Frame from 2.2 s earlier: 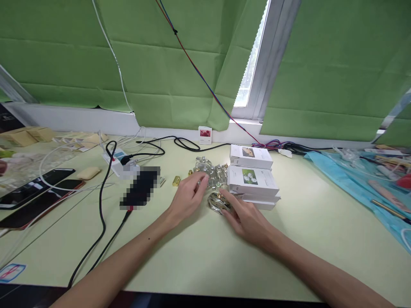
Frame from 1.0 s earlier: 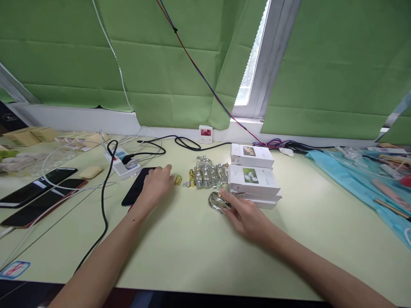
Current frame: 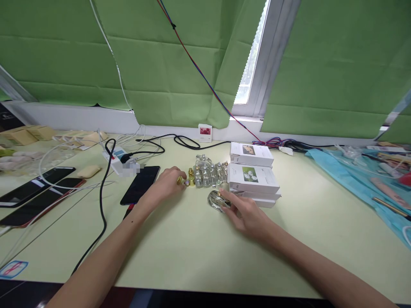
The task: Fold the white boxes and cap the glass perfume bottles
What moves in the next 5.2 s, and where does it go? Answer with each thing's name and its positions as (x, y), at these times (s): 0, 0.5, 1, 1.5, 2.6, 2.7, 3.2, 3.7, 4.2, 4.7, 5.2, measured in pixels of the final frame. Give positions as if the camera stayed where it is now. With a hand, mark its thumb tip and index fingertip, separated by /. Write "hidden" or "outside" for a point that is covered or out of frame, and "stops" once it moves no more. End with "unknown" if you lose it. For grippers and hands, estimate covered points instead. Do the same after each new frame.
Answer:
small gold spray nozzle: (185, 181) (185, 181) (185, 180) hidden (183, 180) (183, 180) (187, 165) (215, 183) (220, 185) (221, 189) (218, 185)
left hand: (183, 185)/(186, 182) (186, 183)/(189, 184) (185, 180)/(187, 181) (182, 178)/(184, 180) (186, 182)/(188, 185) (186, 182)/(187, 185) (191, 165)/(191, 167) (213, 186)/(217, 185) (217, 191)/(225, 187) (217, 192)/(224, 189) (216, 188)/(220, 185)
right hand: (225, 209)/(217, 192) (225, 208)/(217, 193) (225, 208)/(217, 193) (226, 209)/(218, 192) (225, 209)/(219, 190) (225, 209)/(219, 189) (225, 209)/(220, 189) (228, 202)/(225, 195) (236, 197)/(231, 200) (233, 199)/(232, 206) (231, 200)/(237, 212)

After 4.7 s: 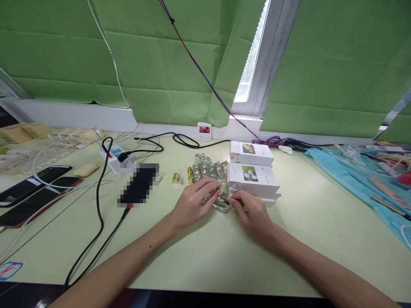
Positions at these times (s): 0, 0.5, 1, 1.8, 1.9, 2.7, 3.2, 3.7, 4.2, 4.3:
small gold spray nozzle: (220, 188) (218, 184) (220, 186) hidden hidden (219, 193) (220, 195) (224, 201) stops
left hand: (216, 192)/(223, 188) (215, 188)/(220, 185) (217, 188)/(222, 186) (223, 201)/(231, 200) (224, 203)/(232, 201) (223, 201)/(221, 183) (226, 206)/(219, 202) (229, 214)/(229, 205) stops
right hand: (232, 198)/(232, 205) (231, 200)/(237, 211) (230, 201)/(235, 211) (231, 201)/(226, 196) (231, 201)/(226, 197) (233, 199)/(230, 200) (235, 196)/(230, 196) (233, 197)/(227, 195) (231, 200)/(224, 198) (230, 200)/(223, 198)

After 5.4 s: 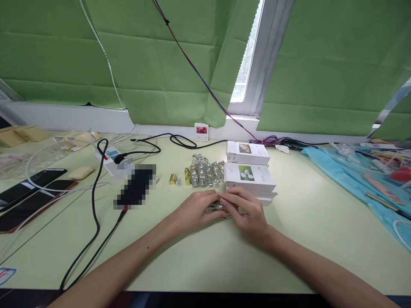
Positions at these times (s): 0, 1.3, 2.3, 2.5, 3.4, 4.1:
right hand: (226, 200)/(217, 197) (226, 200)/(220, 203) (227, 200)/(221, 204) (225, 199)/(223, 205) (224, 199)/(223, 204) (226, 202)/(218, 198)

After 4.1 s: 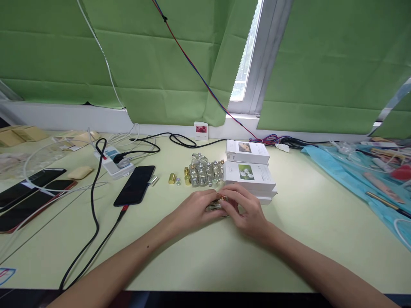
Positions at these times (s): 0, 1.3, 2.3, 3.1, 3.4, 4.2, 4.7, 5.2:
oval glass perfume bottle: (215, 206) (217, 207) (216, 207) (215, 200) (212, 197) stops
small gold spray nozzle: (222, 198) hidden (223, 196) (215, 193) (211, 188) stops
left hand: (226, 211)/(228, 205) (226, 212)/(223, 209) (226, 211)/(226, 207) (221, 203)/(211, 203) (215, 199)/(211, 193) (177, 172)/(174, 170) (170, 178)/(170, 177) (172, 179)/(171, 181)
right hand: (226, 201)/(217, 197) (224, 198)/(222, 204) (223, 200)/(221, 197) (224, 203)/(226, 200) (220, 210)/(231, 222) stops

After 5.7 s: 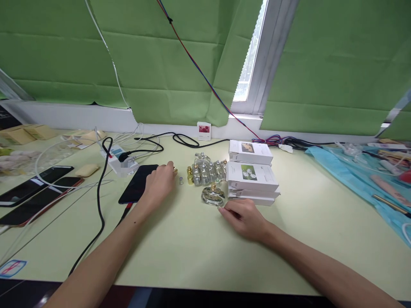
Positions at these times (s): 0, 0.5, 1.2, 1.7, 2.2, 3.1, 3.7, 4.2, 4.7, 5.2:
gold bottle cap: (175, 170) (195, 162) (207, 178) (200, 168) (200, 168) (204, 172) (211, 178) (213, 180) stops
left hand: (174, 172)/(173, 172) (193, 163)/(197, 165) (210, 181)/(209, 176) (201, 166)/(203, 167) (200, 167)/(204, 159) (206, 176)/(205, 168) (212, 180)/(214, 174) (214, 184)/(218, 179) (216, 186)/(219, 182) (216, 186)/(218, 182)
right hand: (222, 209)/(234, 222) (222, 209)/(233, 222) (222, 209)/(233, 222) (222, 209)/(234, 222) (224, 206)/(225, 213) (226, 205)/(215, 202) stops

